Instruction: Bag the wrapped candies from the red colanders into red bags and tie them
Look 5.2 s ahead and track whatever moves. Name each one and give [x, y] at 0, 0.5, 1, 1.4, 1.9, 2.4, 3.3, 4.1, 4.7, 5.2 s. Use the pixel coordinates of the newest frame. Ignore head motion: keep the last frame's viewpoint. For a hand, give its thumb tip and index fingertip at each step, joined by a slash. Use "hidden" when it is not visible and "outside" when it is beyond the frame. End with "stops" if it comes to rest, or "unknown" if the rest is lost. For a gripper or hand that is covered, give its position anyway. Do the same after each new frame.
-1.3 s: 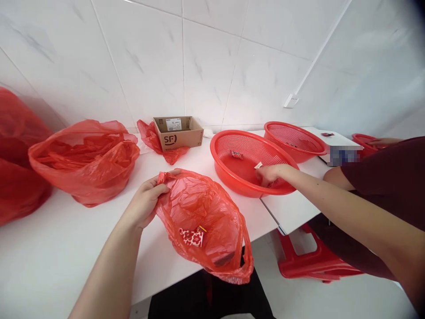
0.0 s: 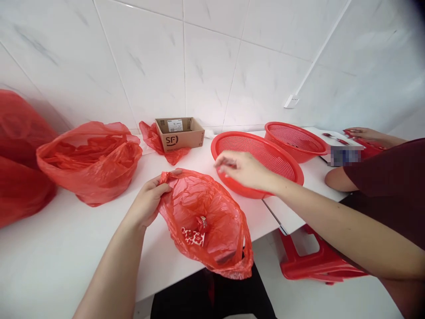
red candy with white-edged wrapper: [261, 171] [259, 177] [236, 159] [212, 186] [201, 196] stops
red candy packet with lettering: [239, 154] [239, 154] [239, 154] [239, 154] [239, 154] [240, 153] [207, 172] [187, 207] stops
dark wrapped candy: hidden hidden hidden hidden hidden hidden hidden [245, 193] [244, 181] [242, 168]
right hand: [223, 168]/[218, 168] [259, 183]/[257, 177] [241, 159]/[234, 150] [213, 184]/[201, 182] [244, 151]/[239, 145] [243, 165]/[236, 151] [216, 183]/[204, 168] [237, 213]/[230, 200] unknown

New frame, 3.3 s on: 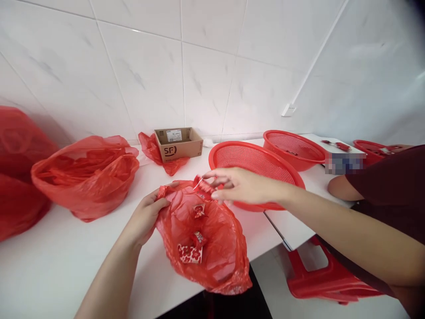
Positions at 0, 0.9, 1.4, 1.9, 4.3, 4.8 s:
red plastic bag: [203, 237] [201, 239] [199, 238] [201, 238] [272, 224] [319, 227]
red candy packet with lettering: [204, 186] [184, 223] [184, 223] [184, 223] hidden hidden
dark wrapped candy: hidden [244, 206] [242, 194] [240, 181] hidden hidden
right hand: [212, 199]/[200, 182] [236, 229]/[229, 214] unknown

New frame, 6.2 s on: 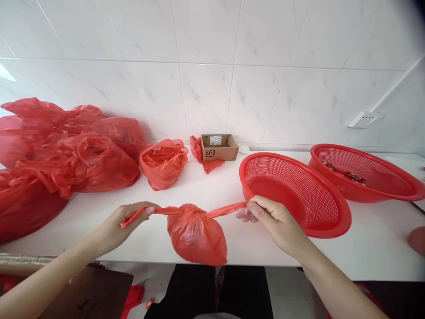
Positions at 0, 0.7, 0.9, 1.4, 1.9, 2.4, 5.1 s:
red plastic bag: [197, 234] [212, 234] [213, 228] [214, 233] [211, 234] [203, 238] hidden
left hand: [155, 210]/[161, 208] [204, 209]/[206, 213] [196, 211]/[200, 213] [207, 221]/[215, 208] [182, 217]/[189, 217] [167, 220]/[171, 226] [29, 184]/[29, 165]
right hand: [248, 203]/[245, 218] [228, 209]/[222, 202] [232, 208]/[226, 202] [225, 218]/[217, 209] [246, 217]/[236, 217] [250, 226]/[244, 224] [260, 255]/[253, 249]

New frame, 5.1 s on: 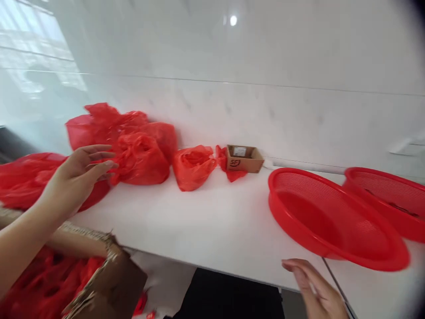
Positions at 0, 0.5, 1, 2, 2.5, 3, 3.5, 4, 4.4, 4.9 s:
red plastic colander: [388, 200] outside outside [289, 198] [309, 196] stops
red bag stuffed with plastic bags: [194, 167] [194, 167] [194, 167] [199, 167] [200, 163] [200, 166] [198, 183] stops
red plastic bag: hidden hidden hidden hidden hidden hidden [196, 145] [213, 170] [229, 228] [226, 226]
left hand: [114, 163]/[113, 149] [245, 198]/[237, 187] [270, 208]/[258, 204] [197, 160]/[199, 157] [191, 145]/[190, 150] [190, 134]/[193, 137] [188, 119]/[199, 123] [175, 132]/[182, 136] [233, 269]/[245, 256] [217, 241]/[221, 231]
right hand: [300, 272]/[290, 266] [416, 217]/outside [420, 211]/outside [326, 230]/[327, 226] [313, 238]/[325, 223] [265, 229]/[260, 226] [198, 205]/[199, 189] [215, 192]/[214, 180] [255, 241]/[250, 234] [242, 248]/[236, 238]

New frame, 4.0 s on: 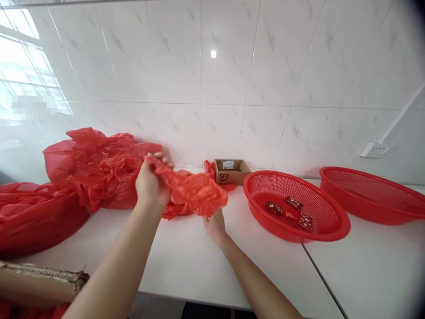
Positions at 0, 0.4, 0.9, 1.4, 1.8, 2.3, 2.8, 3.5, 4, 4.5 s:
red plastic bag: [194, 189] [215, 249] [214, 247] [228, 259] [233, 270] [258, 287] [253, 275] [240, 270] [291, 146] [260, 221]
left hand: [154, 155]/[161, 159] [221, 299]/[234, 282] [205, 266]/[209, 254] [182, 253]/[195, 233] [204, 270]/[210, 239] [226, 274]/[227, 243] [214, 254]/[213, 256] [239, 260]/[241, 256] [205, 204]/[210, 202] [204, 219]/[213, 205]
right hand: [203, 210]/[201, 197] [243, 261]/[238, 253] [233, 272]/[226, 260] [279, 263]/[282, 259] [270, 268]/[269, 263] [320, 305]/[314, 290] [293, 307]/[279, 290] [283, 297]/[264, 248] [365, 258]/[373, 212] [343, 270]/[335, 210]

